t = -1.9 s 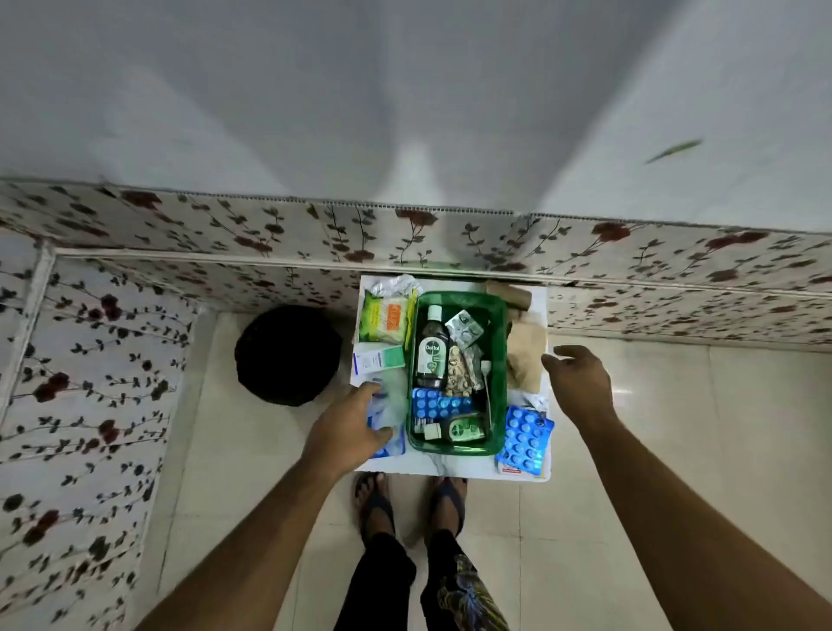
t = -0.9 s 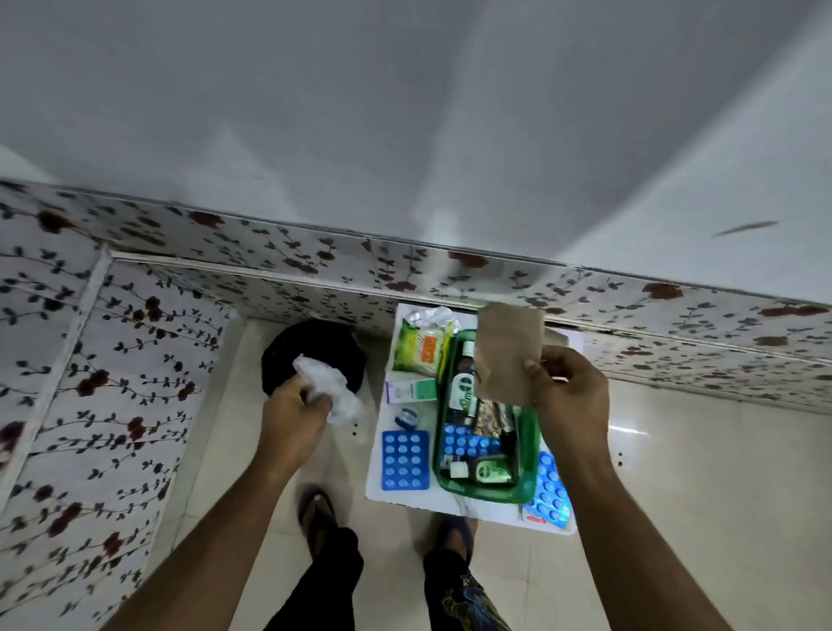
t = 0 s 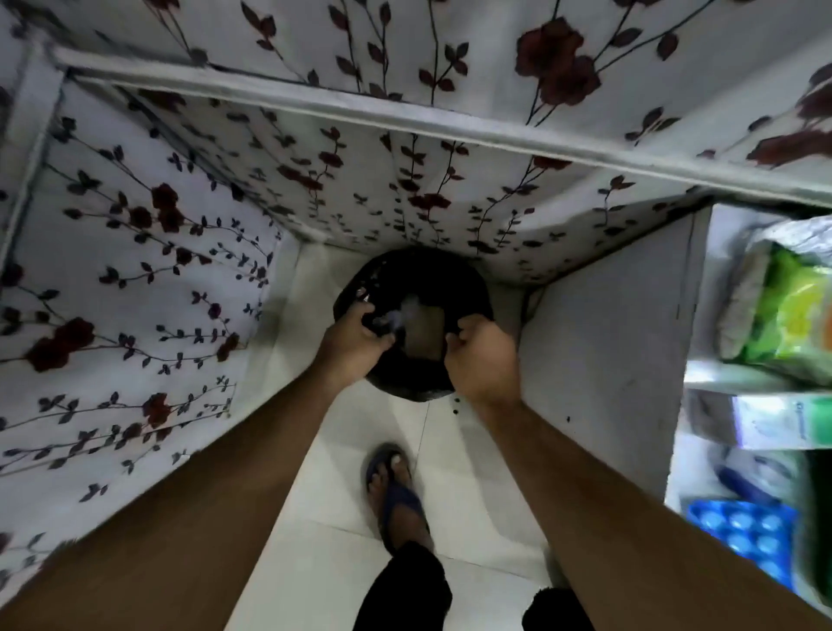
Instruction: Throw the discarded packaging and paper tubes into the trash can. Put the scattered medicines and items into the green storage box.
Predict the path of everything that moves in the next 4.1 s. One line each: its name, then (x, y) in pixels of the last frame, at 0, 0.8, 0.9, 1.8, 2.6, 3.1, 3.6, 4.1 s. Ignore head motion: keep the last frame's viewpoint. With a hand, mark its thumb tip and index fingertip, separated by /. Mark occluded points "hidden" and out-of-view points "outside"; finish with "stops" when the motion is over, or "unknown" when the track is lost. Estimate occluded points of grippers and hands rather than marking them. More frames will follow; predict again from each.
white and green medicine carton: (777, 420) (774, 411) (741, 406) outside outside stops
small blue-lidded jar: (754, 475) (754, 475) (754, 475) (754, 475) (754, 475) (754, 475) (758, 470) outside
left hand: (397, 343)/(378, 319) (825, 487)/(798, 388) (798, 479)/(784, 383) outside outside outside (784, 507)/(790, 439) outside
right hand: (457, 335)/(460, 330) outside outside outside outside outside outside outside

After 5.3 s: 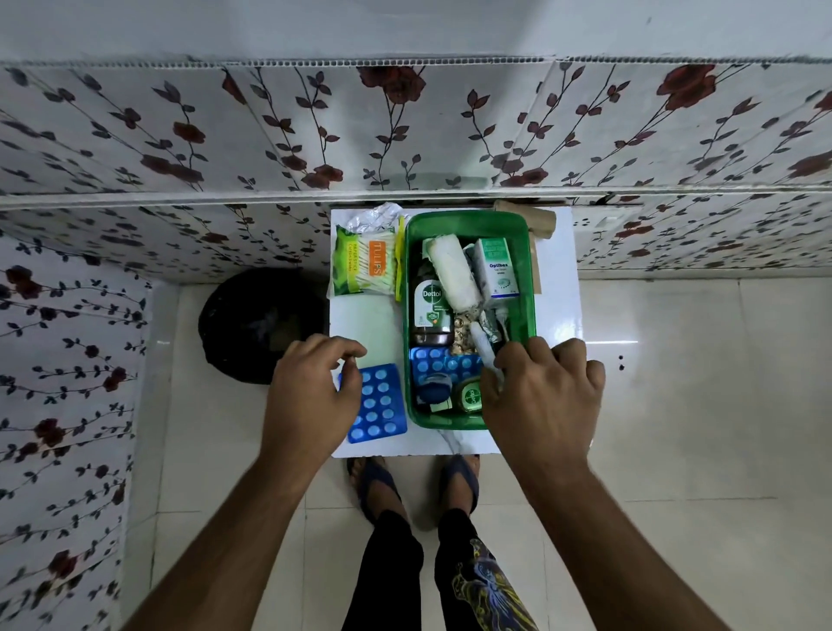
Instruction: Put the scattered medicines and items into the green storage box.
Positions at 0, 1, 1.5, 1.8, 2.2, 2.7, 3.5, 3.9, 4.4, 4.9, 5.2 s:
white ointment tube: (484, 349) (470, 362) hidden hidden hidden hidden hidden hidden hidden hidden hidden
blue pill blister pack: (373, 402) (361, 395) (487, 355) (499, 373) (500, 350) stops
brown paper tube: (534, 265) (563, 278) (579, 284) (588, 285) (545, 291) (425, 340) stops
green and yellow cotton swab packet: (368, 261) (368, 261) (368, 261) (368, 261) (368, 261) (368, 261) (368, 259) (366, 276) (349, 284) (478, 264) (471, 269)
brown paper tube: (525, 219) (525, 219) (525, 219) (525, 219) (525, 219) (525, 219) (525, 219) (524, 220) (529, 229) (582, 258) (581, 274)
left hand: (346, 364)/(361, 352) (349, 390)/(344, 378) (476, 335)/(485, 305) (483, 358)/(491, 325) (432, 298)/(451, 276) (343, 332)/(356, 321) (382, 262)/(338, 259) (371, 281)/(328, 265) (350, 275)/(323, 256) (480, 264)/(445, 224) (462, 293)/(464, 226)
right hand: (505, 376)/(513, 384) (524, 272)/(528, 283) (584, 297)/(583, 287) (593, 300)/(589, 289) (550, 303)/(545, 300) (428, 311)/(437, 342) (548, 250)/(550, 229) (527, 235)/(532, 208) (534, 248)/(539, 225) (578, 274)/(595, 250) (580, 285)/(595, 268)

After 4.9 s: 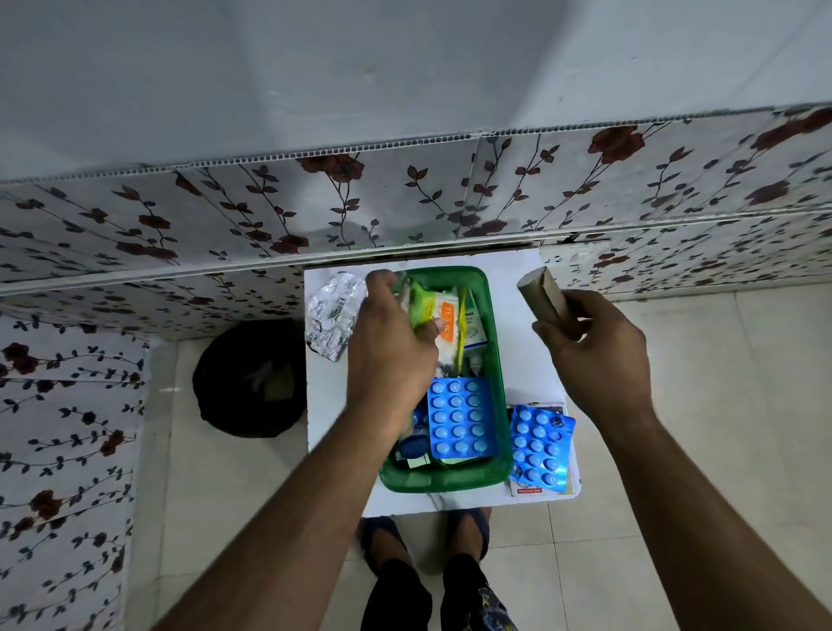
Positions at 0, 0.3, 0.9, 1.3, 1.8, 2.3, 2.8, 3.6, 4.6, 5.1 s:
green and yellow cotton swab packet: (438, 323) (436, 325) (413, 330) stops
brown paper tube: (549, 303) (551, 319) (430, 428) (427, 438) stops
silver foil pill strip: (333, 314) (333, 314) (361, 318) (336, 313) (339, 299) (327, 327) (448, 329) (474, 407) (471, 427) (471, 427)
blue pill blister pack: (541, 448) (541, 448) (541, 448) (541, 448) (541, 448) (541, 444) (568, 405) (564, 394) (438, 332) (449, 331)
left hand: (440, 323)/(403, 286) (429, 349)/(425, 285) (373, 319)/(374, 288) (332, 370)/(338, 345) (355, 327)/(317, 298) (296, 322)/(298, 309) (425, 296)/(439, 292) (459, 408)/(452, 391) (346, 339)/(357, 337) (344, 347)/(355, 344)
right hand: (542, 323)/(558, 297) (544, 335)/(559, 315) (435, 415)/(455, 416) (431, 433)/(424, 389) (540, 443)/(565, 404) (566, 431)/(571, 426) (597, 379)/(599, 370) (592, 370)/(596, 363) (461, 313)/(461, 280) (447, 368)/(472, 335)

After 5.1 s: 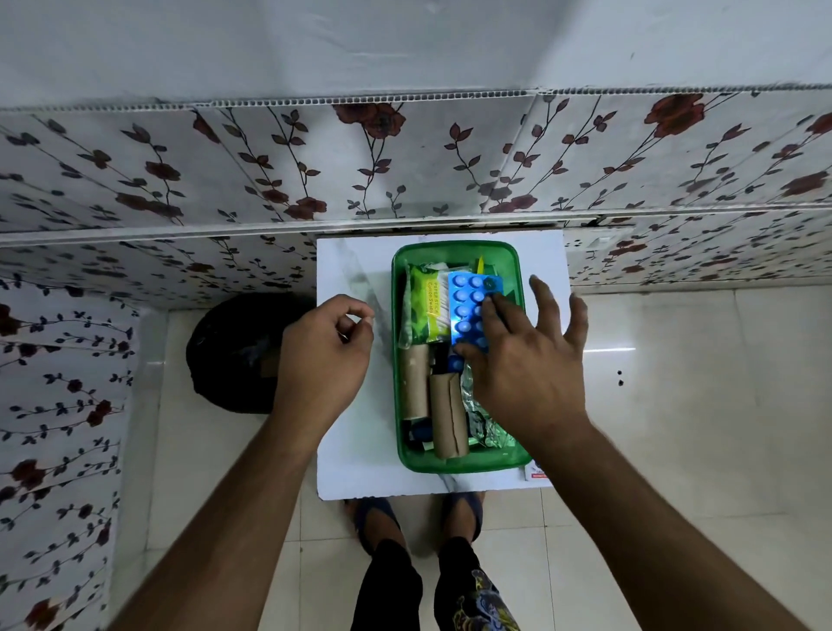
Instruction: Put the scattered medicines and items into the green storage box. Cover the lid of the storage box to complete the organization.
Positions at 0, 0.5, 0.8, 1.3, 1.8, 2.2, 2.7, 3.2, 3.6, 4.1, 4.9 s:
blue pill blister pack: (473, 308) (493, 306) stops
Hansaplast plaster packet: (536, 471) (536, 471) (557, 435) (634, 414) (447, 306) (450, 314) (454, 311) (437, 306) stops
Hansaplast plaster packet: hidden hidden hidden (574, 453) (568, 435) (554, 432) (588, 425) (453, 394) (434, 397) (437, 400) (443, 398)
left hand: (364, 319)/(376, 316) (377, 318)/(392, 315) (524, 330)/(536, 321) (622, 367)/(635, 323) (430, 293)/(417, 244) (465, 346)/(440, 284) (459, 332)/(439, 275) (361, 344)/(355, 309) (355, 347)/(353, 318) (357, 350)/(363, 323) (387, 371)/(397, 373)
right hand: (470, 347)/(494, 314) (570, 335)/(576, 316) (560, 420)/(590, 391) (653, 392)/(655, 388) (586, 400)/(593, 388) (554, 437)/(586, 396) (617, 410)/(622, 403) (477, 396)/(490, 344) (446, 447)/(437, 374) (435, 422)/(437, 366) (529, 369)/(530, 384)

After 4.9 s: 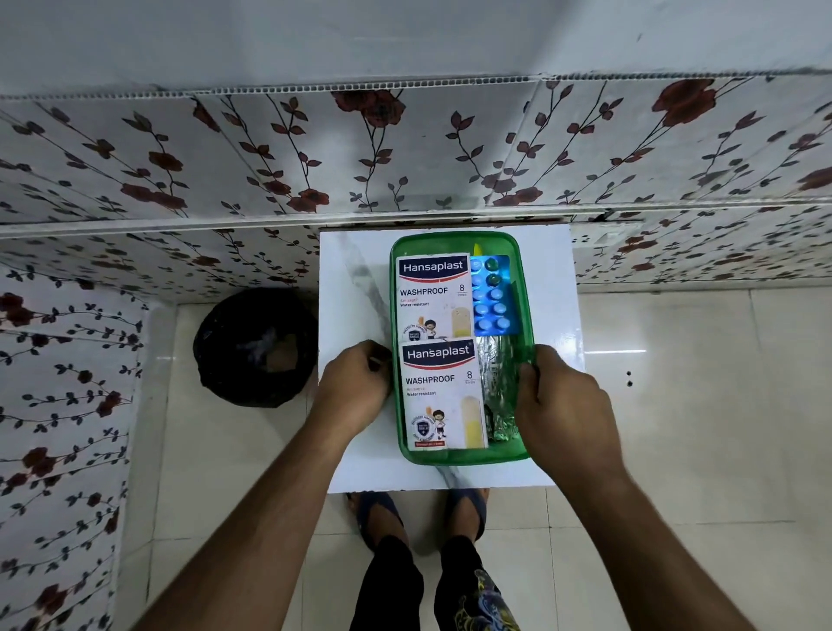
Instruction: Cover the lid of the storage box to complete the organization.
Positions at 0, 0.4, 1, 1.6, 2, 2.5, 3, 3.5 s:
green plastic storage box: (463, 347) (520, 329) (463, 351) stops
green lid with yellow label: hidden (418, 354) (420, 324) (437, 345) (458, 350) stops
left hand: (387, 365)/(398, 367) (392, 360)/(386, 375) (470, 343)/(432, 355) (424, 321)/(392, 283) (433, 301)/(400, 270) (414, 213)/(433, 236) (405, 229)/(400, 230) (429, 383)/(423, 358)
right hand: (530, 364)/(531, 379) (596, 361)/(590, 375) (517, 366)/(506, 369) (505, 354)/(515, 327) (525, 331)/(526, 300) (520, 235)/(495, 253) (520, 254)/(513, 257) (489, 396)/(498, 356)

